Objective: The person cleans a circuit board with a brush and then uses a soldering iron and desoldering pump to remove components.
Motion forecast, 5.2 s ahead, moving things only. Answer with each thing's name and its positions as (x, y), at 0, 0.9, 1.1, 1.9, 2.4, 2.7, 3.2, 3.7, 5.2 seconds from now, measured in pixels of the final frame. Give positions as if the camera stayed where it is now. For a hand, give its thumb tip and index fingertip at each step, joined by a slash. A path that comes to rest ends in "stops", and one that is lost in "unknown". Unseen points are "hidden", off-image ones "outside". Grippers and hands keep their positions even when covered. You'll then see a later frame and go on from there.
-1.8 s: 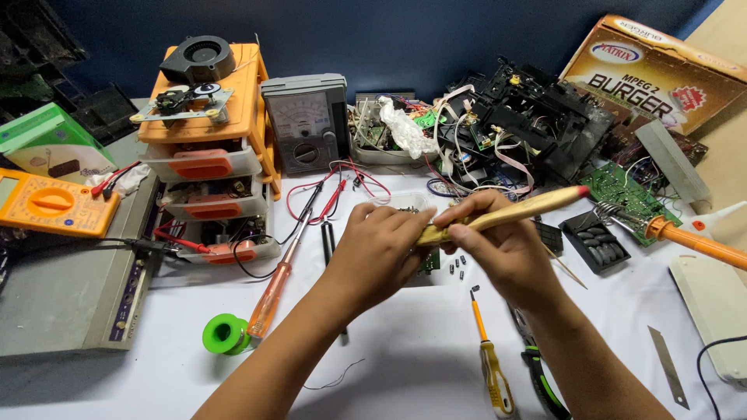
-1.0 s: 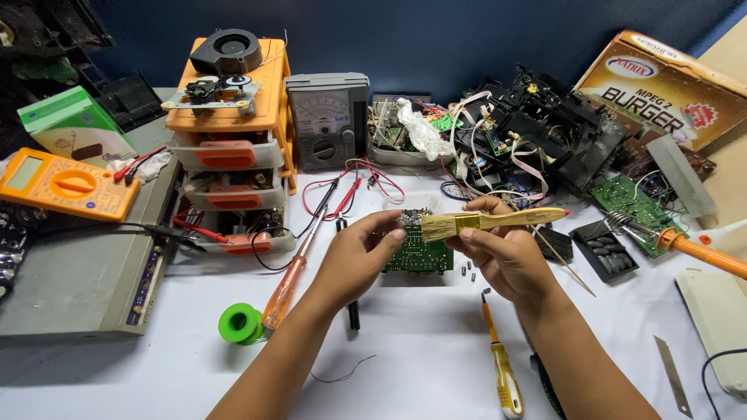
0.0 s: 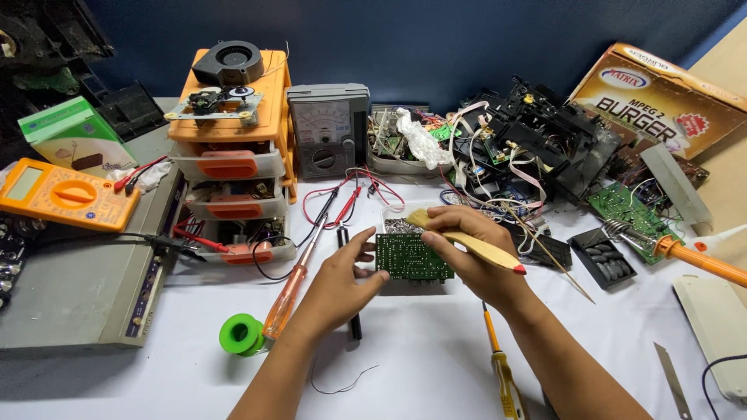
wooden paintbrush with red tip: (467, 241) (444, 252) (441, 254) (451, 252) (452, 257) (466, 245) (456, 257) (459, 250) (472, 248)
right hand: (426, 235)/(425, 227) (415, 246)/(414, 231) (413, 256)/(415, 238) (422, 247)/(426, 232) (418, 258)/(420, 242) (432, 239)/(439, 225) (420, 263)/(420, 246) (427, 254)/(425, 239) (440, 247)/(441, 236)

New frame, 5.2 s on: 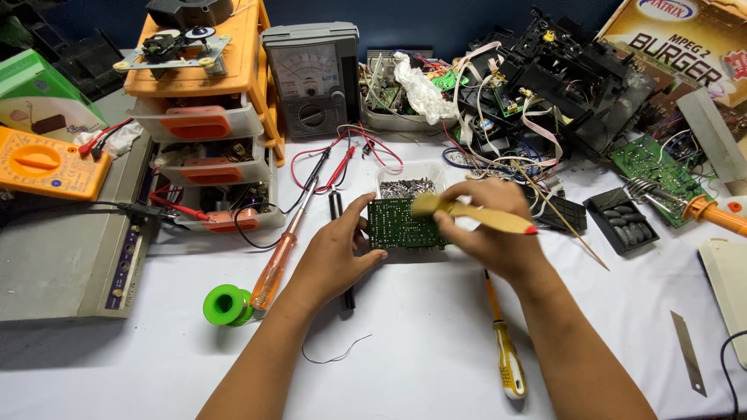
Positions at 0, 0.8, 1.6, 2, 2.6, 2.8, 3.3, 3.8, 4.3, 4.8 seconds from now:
wooden paintbrush with red tip: (474, 213) (491, 207) (492, 206) (494, 211) (478, 216) (505, 207) (476, 225) (500, 209) (516, 208) (495, 214)
right hand: (438, 213)/(439, 201) (452, 202)/(457, 186) (452, 203)/(457, 188) (449, 213)/(451, 197) (438, 227)/(437, 209) (459, 216)/(455, 194) (442, 245)/(437, 226) (461, 220)/(458, 204) (471, 220)/(471, 202) (463, 234)/(457, 220)

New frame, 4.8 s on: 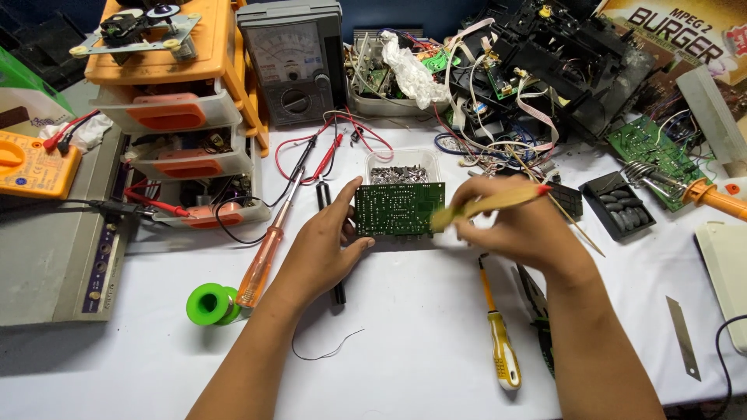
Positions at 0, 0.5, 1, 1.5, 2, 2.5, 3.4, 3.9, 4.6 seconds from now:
wooden paintbrush with red tip: (489, 203) (528, 186) (471, 215) (455, 208) (470, 196) (448, 214) (421, 217) (500, 172) (576, 328)
right hand: (456, 225)/(450, 210) (475, 194)/(477, 178) (428, 231)/(425, 214) (414, 222)/(415, 205) (428, 192)/(433, 180) (405, 221)/(406, 205) (383, 222)/(383, 210) (446, 171)/(457, 153) (544, 293)/(536, 267)

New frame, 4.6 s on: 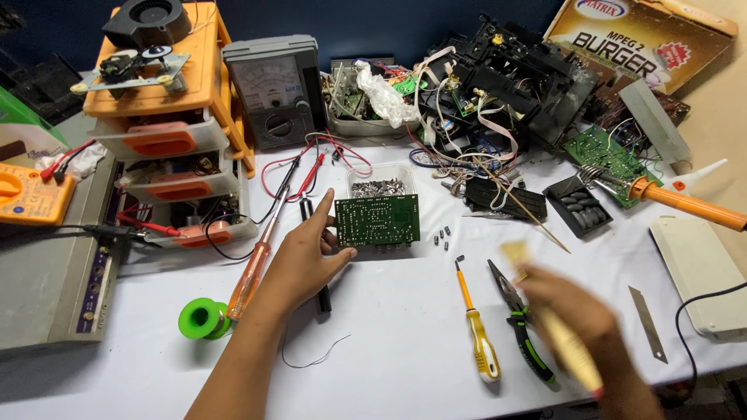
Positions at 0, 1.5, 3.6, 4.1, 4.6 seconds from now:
wooden paintbrush with red tip: (552, 321) (400, 338) stops
orange soldering iron: (665, 197) (665, 197) hidden hidden (721, 151)
left hand: (354, 254)/(332, 190) (468, 251)/(455, 261) unknown
right hand: (516, 288)/(509, 265) (471, 342)/(472, 313) unknown

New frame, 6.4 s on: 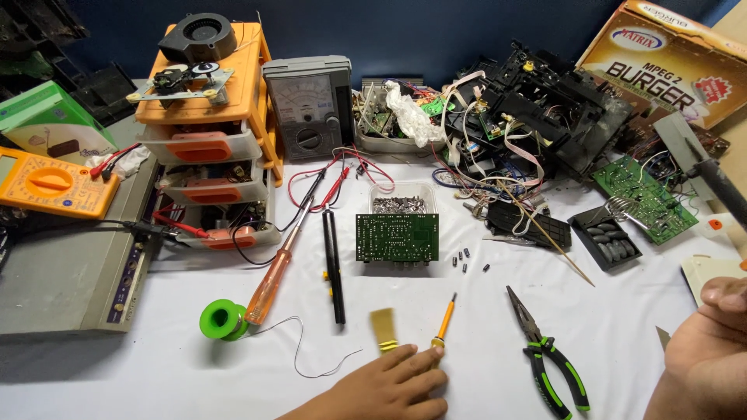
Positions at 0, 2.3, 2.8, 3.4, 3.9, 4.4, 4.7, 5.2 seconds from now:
yellow screwdriver: (439, 342) (402, 360) stops
green and black pliers: (542, 346) (538, 345) (485, 347) (452, 342) (458, 360) stops
orange soldering iron: (733, 204) (746, 198) (660, 209) (577, 194) (561, 199) (543, 207) (537, 223) (528, 232)
left hand: (438, 401)/(438, 403) outside/(578, 379) (510, 410)/(534, 412) (471, 402)/(491, 400) unknown
right hand: outside/(740, 307) outside (661, 212)/(674, 195) (574, 190)/(578, 180) (560, 194)/(563, 186) (543, 203)/(543, 195) (538, 219)/(537, 211) (529, 228)/(524, 220)

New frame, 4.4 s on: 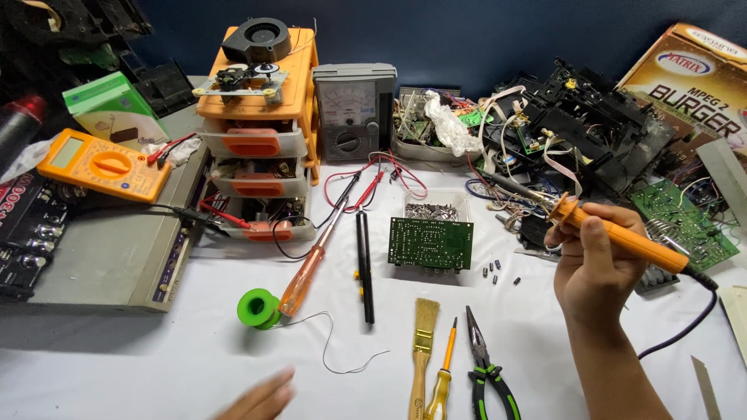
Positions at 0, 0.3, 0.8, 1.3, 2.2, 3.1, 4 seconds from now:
orange soldering iron: (591, 223) (582, 239) (571, 247) (540, 259) (523, 266) (518, 266) (516, 267)
black desoldering pump: (364, 267) (368, 267) (375, 275) (347, 193) (348, 224) (356, 231) (341, 225)
left hand: outside/(293, 391) (350, 282)/(362, 293) (369, 274)/(379, 280) (362, 206)/(356, 178) (354, 232)/(358, 214) (364, 239)/(367, 219) (346, 231)/(349, 212)
right hand: (591, 219)/(591, 211) (584, 235)/(582, 226) (573, 243)/(567, 235) (535, 256)/(532, 250) (519, 263)/(516, 257) (516, 261)/(509, 258) (514, 262)/(511, 259)

